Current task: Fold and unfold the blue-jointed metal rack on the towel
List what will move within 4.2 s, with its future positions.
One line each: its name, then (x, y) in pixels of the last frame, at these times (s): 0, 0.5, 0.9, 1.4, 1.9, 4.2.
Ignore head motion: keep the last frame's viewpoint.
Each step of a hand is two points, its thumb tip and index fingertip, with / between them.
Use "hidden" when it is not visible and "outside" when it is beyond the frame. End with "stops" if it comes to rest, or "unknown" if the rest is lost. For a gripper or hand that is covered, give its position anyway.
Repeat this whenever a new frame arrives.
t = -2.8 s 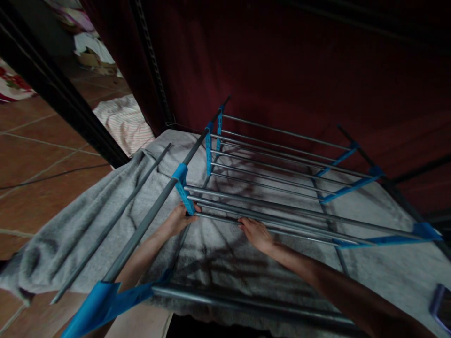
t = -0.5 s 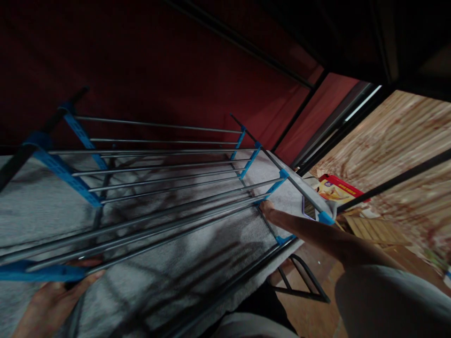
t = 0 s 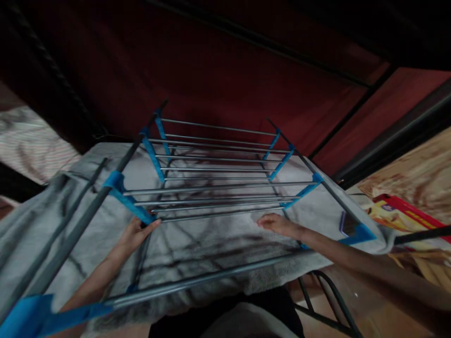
left hand: (161, 220)/(157, 219) (148, 208)/(144, 201) (153, 214)/(147, 205) (155, 219)/(157, 212) (156, 212)/(158, 212) unknown
right hand: (257, 225)/(251, 225) (203, 210)/(194, 204) (198, 231)/(183, 229) (195, 214)/(191, 214) (189, 212)/(189, 212) (149, 219)/(147, 219)

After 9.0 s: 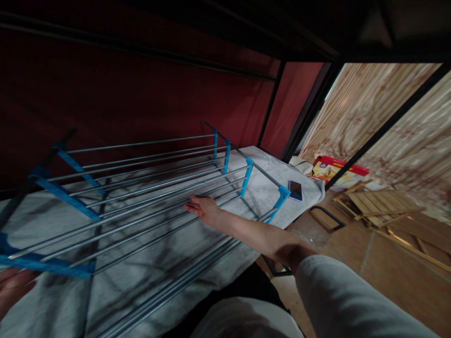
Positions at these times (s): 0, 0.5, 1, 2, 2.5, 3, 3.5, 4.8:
metal rack with blue joints: (180, 190) (184, 189) (190, 188) (184, 187) (178, 193) (165, 205) (165, 205) (162, 207)

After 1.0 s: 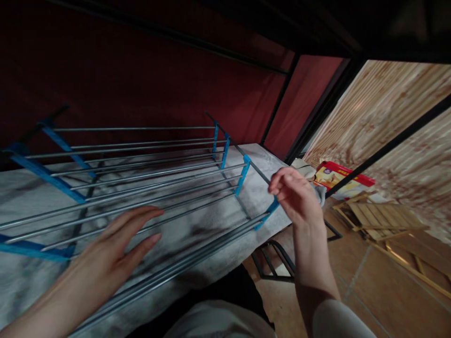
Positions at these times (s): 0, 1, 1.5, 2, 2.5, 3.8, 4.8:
metal rack with blue joints: (173, 182) (174, 179) (165, 185) (150, 196) (150, 196) (146, 198) (145, 199)
left hand: (161, 234)/(171, 210) (195, 193)/(190, 194) (196, 196)/(196, 190) (150, 242)/(165, 237) outside outside outside
right hand: (281, 177)/(276, 174) (247, 165)/(240, 173) (245, 166)/(239, 176) (282, 157)/(283, 156) (163, 199)/(152, 190) (127, 200)/(135, 199) (124, 197)/(135, 200)

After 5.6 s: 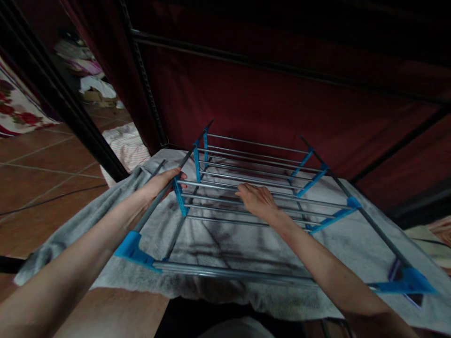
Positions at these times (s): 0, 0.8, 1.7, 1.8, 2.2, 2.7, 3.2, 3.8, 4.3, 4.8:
right hand: (237, 195)/(239, 195) (232, 192)/(237, 191) (231, 192)/(237, 191) (232, 192)/(237, 192) (236, 192)/(239, 194) (235, 193)/(238, 194) (257, 196)/(262, 198) (258, 195)/(261, 198) (257, 195)/(262, 198) (264, 218)/(260, 203)

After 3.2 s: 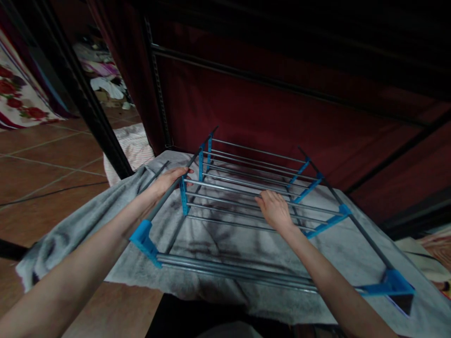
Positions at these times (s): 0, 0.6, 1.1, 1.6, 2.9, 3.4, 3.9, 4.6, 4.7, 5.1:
metal rack with blue joints: (245, 200) (245, 199) (245, 199) (246, 198) (251, 195) (254, 194) (257, 195) stops
right hand: (257, 198)/(261, 201) (258, 198)/(261, 201) (257, 197)/(261, 201) (263, 219)/(259, 204) (229, 283)/(224, 279) (249, 293)/(243, 279) (328, 314)/(329, 308) (328, 302)/(326, 283) stops

